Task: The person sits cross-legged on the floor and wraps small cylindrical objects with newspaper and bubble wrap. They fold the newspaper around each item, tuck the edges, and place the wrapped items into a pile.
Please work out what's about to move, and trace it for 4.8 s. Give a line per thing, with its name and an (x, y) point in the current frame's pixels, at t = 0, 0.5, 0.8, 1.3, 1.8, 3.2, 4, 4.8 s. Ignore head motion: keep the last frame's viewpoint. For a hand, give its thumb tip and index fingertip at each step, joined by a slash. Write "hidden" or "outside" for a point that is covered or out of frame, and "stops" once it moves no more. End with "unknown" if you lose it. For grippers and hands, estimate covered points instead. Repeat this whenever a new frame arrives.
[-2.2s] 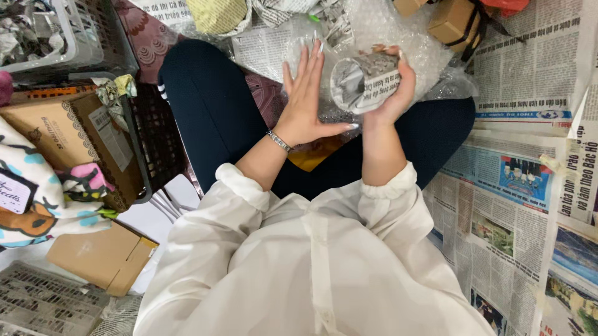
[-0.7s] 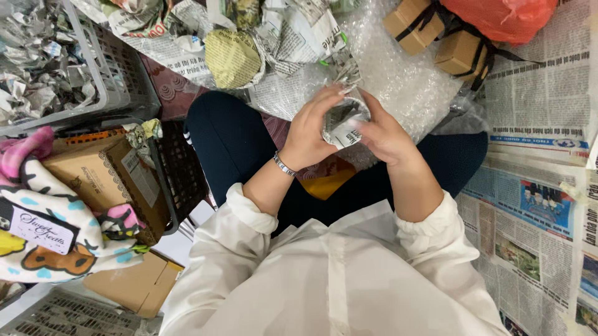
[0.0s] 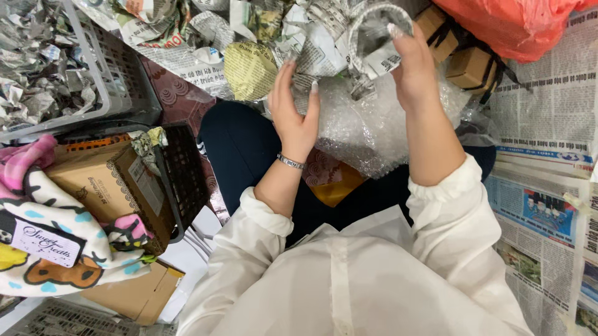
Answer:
newspaper-wrapped cup: (381, 42) (312, 30) (309, 33) (308, 27) (306, 21) (317, 24) stops
small crumpled newspaper scrap: (362, 88) hidden hidden hidden hidden (367, 81) (357, 110) (371, 97)
left hand: (317, 89)/(293, 65) (334, 98)/(318, 81) (315, 88)/(304, 81) (308, 70)/(282, 49) (312, 51)/(283, 18) (368, 113)/(358, 111) (364, 91)/(369, 89) (364, 85)/(365, 79)
right hand: (401, 40)/(392, 16) (313, 46)/outside (308, 54)/outside (319, 19)/(333, 5) outside (373, 82)/(382, 81) (360, 125)/(365, 119) (394, 79)/(385, 82)

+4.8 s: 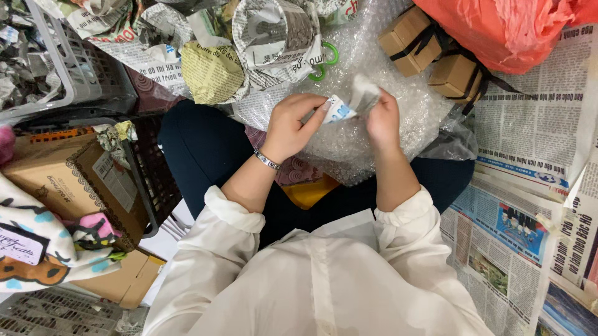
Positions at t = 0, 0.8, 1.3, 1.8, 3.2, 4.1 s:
small crumpled newspaper scrap: (344, 105) (344, 115) (367, 79) (378, 76) hidden hidden
newspaper sheet with blue headline: hidden hidden hidden hidden (298, 104) (318, 109)
tall clear glass: hidden hidden hidden hidden (354, 90) (364, 68)
right hand: (366, 92)/(357, 94) (338, 130)/(337, 118) (353, 94)/(356, 83) (357, 95)/(396, 70) (352, 119)/(375, 84) (348, 111)/(373, 84)

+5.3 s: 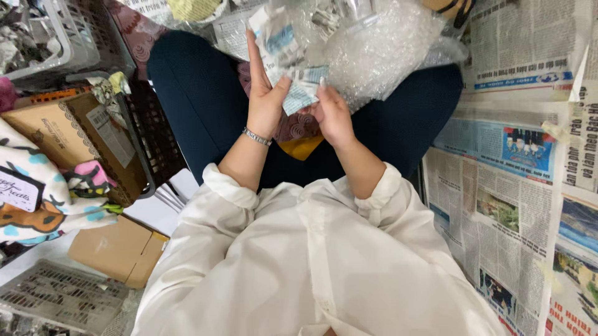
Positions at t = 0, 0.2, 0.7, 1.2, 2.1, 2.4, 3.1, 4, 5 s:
newspaper sheet with blue headline: (288, 58) (284, 67) (313, 70) (317, 60) (341, 60) (337, 64) (367, 72) (371, 93) (326, 57)
left hand: (291, 79)/(250, 37) (289, 81)/(260, 48) (281, 72)/(287, 59) (278, 74)/(287, 69) (292, 91)/(294, 69) (301, 107)/(306, 74) (325, 127)/(316, 78) (292, 76)/(293, 69) (213, 72)/(220, 56)
right hand: (324, 90)/(310, 85) (324, 93)/(331, 77) (338, 84)/(326, 78) (353, 89)/(354, 89) (318, 117)/(326, 102) (354, 108)/(366, 93) (364, 97)/(379, 89) (454, 101)/(437, 79) (356, 20)/outside

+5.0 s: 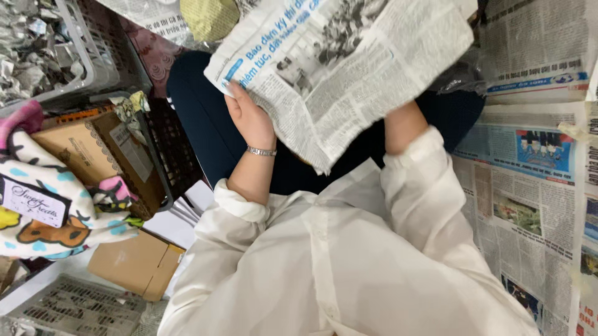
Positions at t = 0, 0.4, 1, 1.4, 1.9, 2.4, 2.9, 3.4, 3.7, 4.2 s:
newspaper sheet with blue headline: (341, 65) (388, 59) (347, 63) (430, 32) (368, 39) (353, 56) (348, 51) (361, 55) (370, 54) (376, 54)
tall clear glass: hidden (483, 92) (567, 162) (502, 124) (350, 55) (344, 62) (342, 64) (352, 61) (360, 54) (363, 52)
left hand: (233, 84)/(238, 69) (261, 62)/(268, 48) outside (287, 3)/outside (290, 70)/(291, 57) (308, 83)/(315, 83) (321, 102)/(336, 84) (334, 65)/(356, 37) (338, 61)/(354, 35) (343, 51)/(354, 33)
right hand: (371, 29)/(374, 6) (456, 127)/(469, 88) (534, 214)/(538, 141) (462, 184)/(466, 122) (361, 99)/(387, 51) (353, 102)/(363, 58) (354, 102)/(365, 51) (355, 112)/(377, 59) (376, 88)/(390, 63) (409, 80)/(418, 68)

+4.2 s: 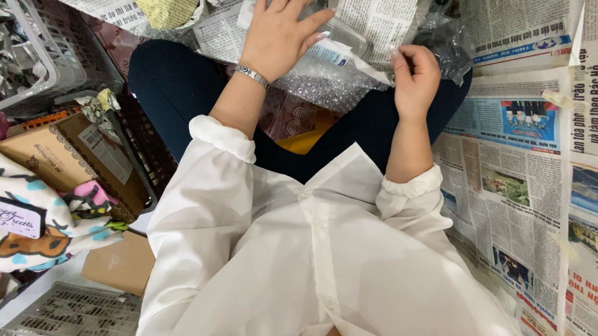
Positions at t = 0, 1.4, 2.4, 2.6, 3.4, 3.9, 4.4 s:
newspaper sheet with blue headline: (353, 34) (350, 22) (312, 41) (297, 38) (323, 18) (305, 20) (305, 8)
tall clear glass: (338, 33) (337, 44) (318, 61) (312, 54) (333, 55) (316, 53) (316, 51)
left hand: (318, 34)/(328, 13) (330, 25)/(319, 15) (249, 46)/(247, 48) (246, 57)/(244, 59) (324, 56)/(316, 28) (283, 47)/(282, 41) (308, 70)/(290, 37)
right hand: (390, 59)/(398, 45) (346, 82)/(355, 58) (347, 83)/(338, 32) (346, 74)/(341, 28) (351, 79)/(344, 29) (349, 74)/(346, 22) (350, 67)/(341, 28)

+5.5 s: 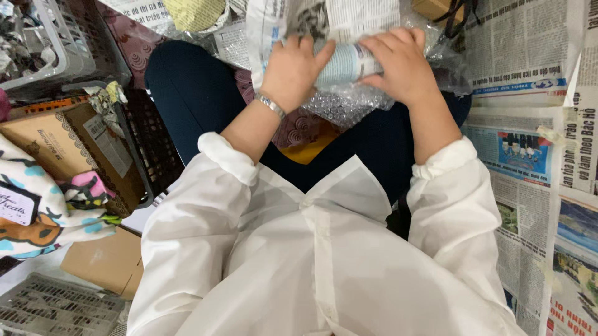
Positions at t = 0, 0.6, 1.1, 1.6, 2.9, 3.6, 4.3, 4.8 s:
newspaper sheet with blue headline: (332, 42) (315, 42) (306, 38) (331, 44) (343, 54) (341, 49) (338, 45) (334, 41)
tall clear glass: (336, 63) (337, 71) (336, 76) (341, 76) (339, 73) (343, 68) (336, 61) (329, 60)
left hand: (312, 91)/(334, 40) (315, 104)/(321, 54) (317, 96)/(323, 60) (320, 74)/(335, 51) (317, 94)/(335, 45) (320, 74)/(332, 35) (318, 85)/(323, 38) (311, 85)/(320, 34)
right hand: (360, 88)/(361, 43) (366, 78)/(367, 44) (377, 32)/(395, 16) (394, 42)/(421, 18) (431, 6)/(451, 3) (366, 94)/(371, 51) (354, 88)/(355, 46) (342, 96)/(340, 46)

